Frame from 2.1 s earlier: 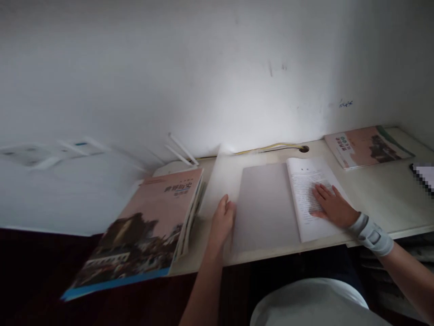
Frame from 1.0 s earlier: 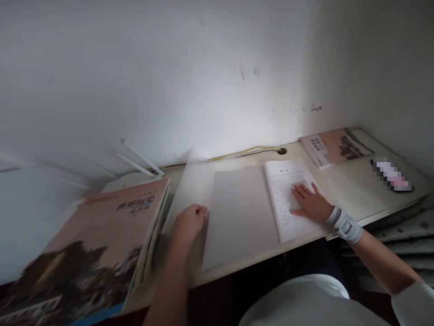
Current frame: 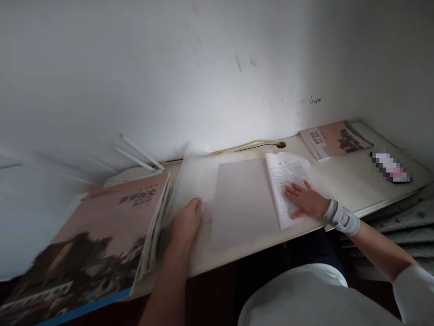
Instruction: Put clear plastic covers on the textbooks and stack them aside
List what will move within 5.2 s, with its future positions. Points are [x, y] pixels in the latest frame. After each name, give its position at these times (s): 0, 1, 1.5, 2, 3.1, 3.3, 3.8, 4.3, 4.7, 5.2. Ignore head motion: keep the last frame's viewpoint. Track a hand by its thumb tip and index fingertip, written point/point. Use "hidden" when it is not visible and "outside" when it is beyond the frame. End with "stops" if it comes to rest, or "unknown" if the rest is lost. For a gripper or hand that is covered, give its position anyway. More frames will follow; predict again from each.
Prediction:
white and green calligraphy textbook: [273, 196] [253, 200] [240, 208] hidden [272, 202] [273, 201] [271, 201] [238, 210] [235, 209] [283, 199]
clear plastic book cover: [195, 195] [196, 201] [192, 202] [193, 201] [193, 201] [193, 201] [193, 201] [184, 203] [174, 207] [202, 211]
right hand: [290, 218]/[282, 195] [283, 172]/[269, 174] [237, 201]/[234, 184] [281, 161]/[274, 162] [285, 206]/[283, 186] [296, 194]/[296, 177] [319, 160]/[298, 176] [225, 219]/[219, 201] [218, 185]/[220, 160] [298, 179]/[297, 166]

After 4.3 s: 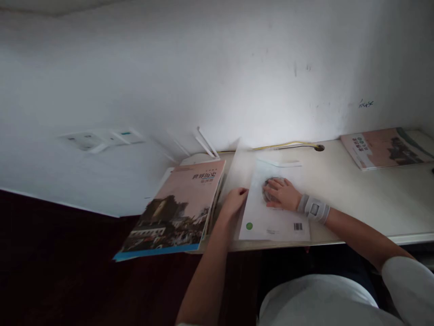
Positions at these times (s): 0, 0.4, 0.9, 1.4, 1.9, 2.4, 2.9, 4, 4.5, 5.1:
white and green calligraphy textbook: [277, 201] [283, 198] [319, 200] [336, 200] [335, 197] [336, 197] [339, 197] [337, 195] [337, 194] [331, 198]
clear plastic book cover: [239, 186] [249, 185] [266, 193] [265, 194] [272, 189] stops
left hand: [251, 192]/[251, 193] [263, 169]/[262, 174] [251, 166]/[253, 168] [249, 189]/[240, 173] [291, 198]/[284, 186] [291, 198]/[284, 186] [318, 213]/[309, 196] [331, 200]/[332, 206] [329, 181]/[338, 187] [285, 201]/[270, 187]
right hand: [266, 207]/[262, 190] [273, 175]/[273, 154] [338, 183]/[337, 170] [354, 186]/[351, 173] [303, 203]/[300, 187] [317, 197]/[318, 180] [357, 193]/[361, 185] [336, 198]/[323, 186] [346, 197]/[345, 170] [296, 199]/[295, 178]

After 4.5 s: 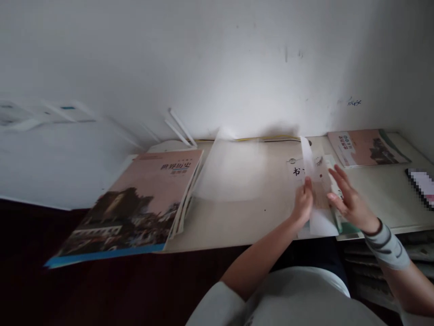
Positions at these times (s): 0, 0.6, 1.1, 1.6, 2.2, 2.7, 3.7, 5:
white and green calligraphy textbook: [320, 192] [314, 196] [309, 197] [308, 197] [310, 196] [310, 195] [307, 195] [301, 196]
clear plastic book cover: [254, 186] [254, 186] [227, 191] [227, 192] [228, 194] [228, 196] [231, 189] [227, 193]
left hand: [314, 179]/[321, 185] [267, 198]/[253, 183] [249, 196]/[250, 193] [265, 206]/[256, 192] [256, 224]/[258, 200] [251, 231]/[253, 212] [255, 235]/[260, 215] [279, 228]/[284, 211]
right hand: [329, 196]/[330, 169] [280, 196]/[280, 174] [273, 196]/[272, 180] [274, 239]/[263, 212] [276, 241]/[270, 230] [272, 253]/[267, 223] [263, 267]/[254, 234] [282, 173]/[283, 159]

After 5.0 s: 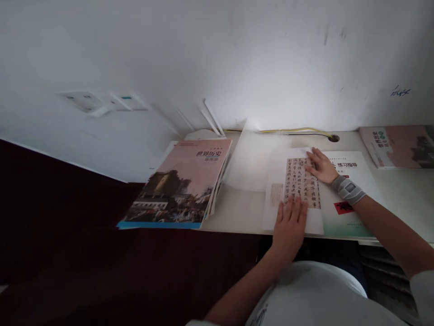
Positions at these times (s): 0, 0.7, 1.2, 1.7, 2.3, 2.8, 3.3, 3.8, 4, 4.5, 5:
white and green calligraphy textbook: [325, 193] [323, 194] [327, 193] [354, 195] [356, 194] [355, 192] [341, 206] [337, 204] [334, 196] [331, 193] [331, 194]
clear plastic book cover: [254, 181] [254, 181] [262, 176] [366, 188] [363, 190] [359, 188] [341, 206] [338, 204] [334, 197] [331, 193] [330, 194]
left hand: [301, 222]/[307, 206] [298, 226]/[297, 207] [267, 191]/[268, 197] [373, 197]/[369, 176] [358, 184]/[350, 162] [333, 152]/[325, 149] [304, 164]/[299, 161] [321, 161]/[315, 157] [306, 163]/[301, 158] [296, 160]/[291, 165] [295, 158]/[295, 160]
right hand: [306, 167]/[307, 153] [302, 179]/[300, 161] [328, 158]/[322, 152] [409, 176]/[377, 167] [395, 179]/[390, 170] [379, 175]/[385, 184] [377, 177]/[376, 184] [384, 222]/[379, 209] [381, 198]/[382, 188] [368, 168]/[371, 174] [368, 166]/[368, 166]

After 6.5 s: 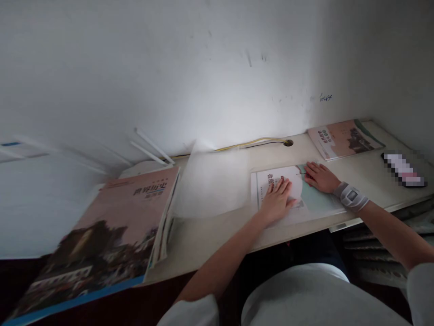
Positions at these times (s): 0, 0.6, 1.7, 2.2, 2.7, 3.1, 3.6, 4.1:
white and green calligraphy textbook: [296, 195] [297, 195] [295, 193] [293, 191] [297, 195] [297, 194] [296, 212] [302, 221]
clear plastic book cover: [296, 195] [297, 195] [295, 193] [293, 191] [297, 195] [297, 194] [296, 212] [302, 221]
left hand: [295, 199]/[292, 183] [255, 173]/[253, 176] [253, 169]/[254, 165] [265, 164]/[264, 169] [270, 171]/[272, 170] [304, 209]/[309, 216] [297, 234]/[298, 227] [270, 213]/[272, 197]
right hand: [304, 180]/[303, 169] [310, 168]/[312, 166] [300, 165]/[298, 160] [304, 157]/[312, 161] [299, 163]/[301, 163] [291, 166]/[292, 167] [305, 178]/[306, 181] [306, 186]/[318, 192]

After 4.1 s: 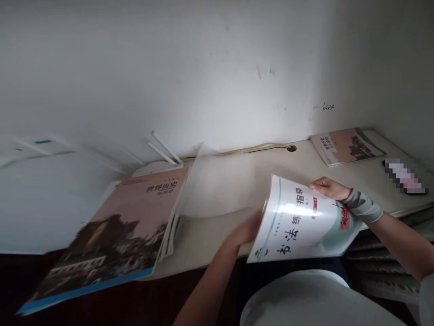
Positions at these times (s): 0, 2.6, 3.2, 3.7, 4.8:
white and green calligraphy textbook: [304, 220] [349, 143] [345, 146] stops
clear plastic book cover: [304, 220] [349, 143] [345, 146] stops
clear plastic book cover: [218, 183] [218, 183] [217, 185] [218, 187] [271, 194]
left hand: [274, 213]/[276, 198] [300, 154]/[296, 145] [239, 206]/[238, 204] [234, 201]/[236, 208] [220, 226]/[217, 217]
right hand: [309, 189]/[320, 196] [346, 151]/[347, 149] [263, 210]/[256, 200] [245, 194]/[244, 195] [336, 195]/[336, 186]

